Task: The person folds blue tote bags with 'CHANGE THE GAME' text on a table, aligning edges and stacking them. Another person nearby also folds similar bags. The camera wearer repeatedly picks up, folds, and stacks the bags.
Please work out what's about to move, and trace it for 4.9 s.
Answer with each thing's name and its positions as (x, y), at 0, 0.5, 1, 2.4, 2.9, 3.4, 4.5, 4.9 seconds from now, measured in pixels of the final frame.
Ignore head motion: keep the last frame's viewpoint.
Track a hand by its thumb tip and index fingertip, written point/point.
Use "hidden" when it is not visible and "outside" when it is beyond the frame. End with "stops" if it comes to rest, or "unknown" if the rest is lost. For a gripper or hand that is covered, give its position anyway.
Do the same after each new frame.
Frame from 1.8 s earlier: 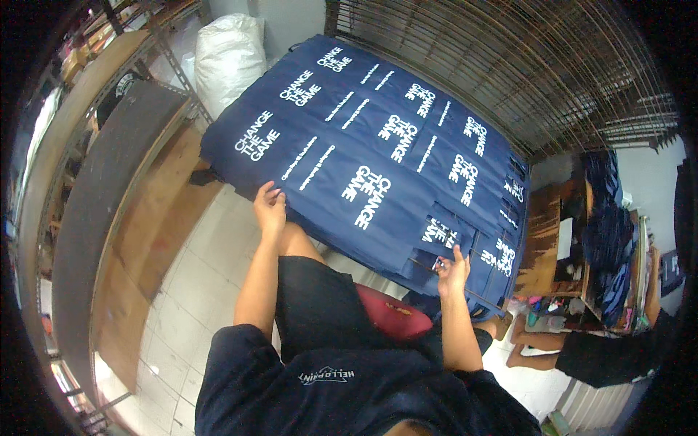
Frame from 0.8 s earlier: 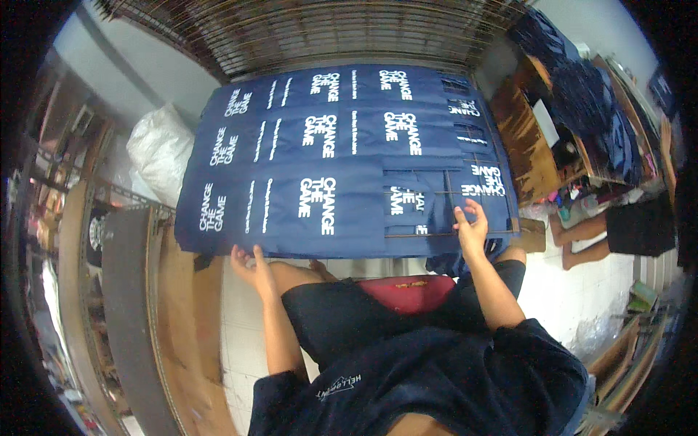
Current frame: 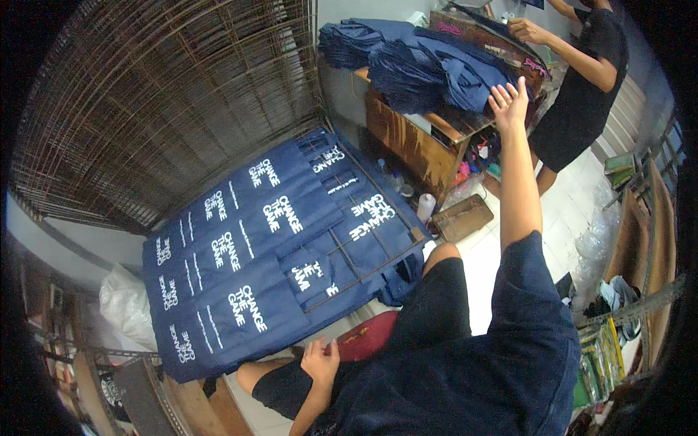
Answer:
navy printed tote bag: (482, 22) (450, 43) hidden (308, 277) stops
left hand: (332, 342)/(324, 339) (347, 351)/(346, 350) (371, 325)/(402, 308) (288, 329)/(272, 324) (284, 331)/(270, 327) (281, 336)/(263, 332) (383, 351)/(374, 356) (377, 338)/(369, 350)
right hand: (519, 79)/(505, 86) (493, 55)/(492, 53) unknown

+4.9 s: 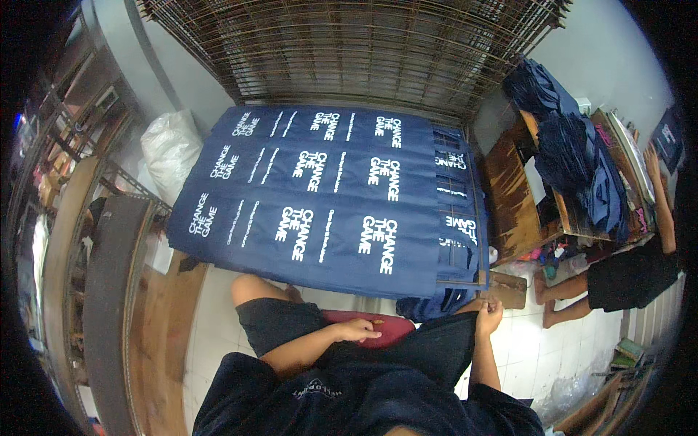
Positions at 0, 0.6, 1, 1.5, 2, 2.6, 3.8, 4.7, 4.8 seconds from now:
left hand: (381, 335)/(365, 339) (382, 334)/(367, 339) (381, 333)/(366, 338) (382, 334)/(367, 339) (387, 332)/(368, 339) (391, 331)/(374, 337) (374, 332)/(361, 337) (367, 331)/(358, 336) (367, 331)/(358, 336)

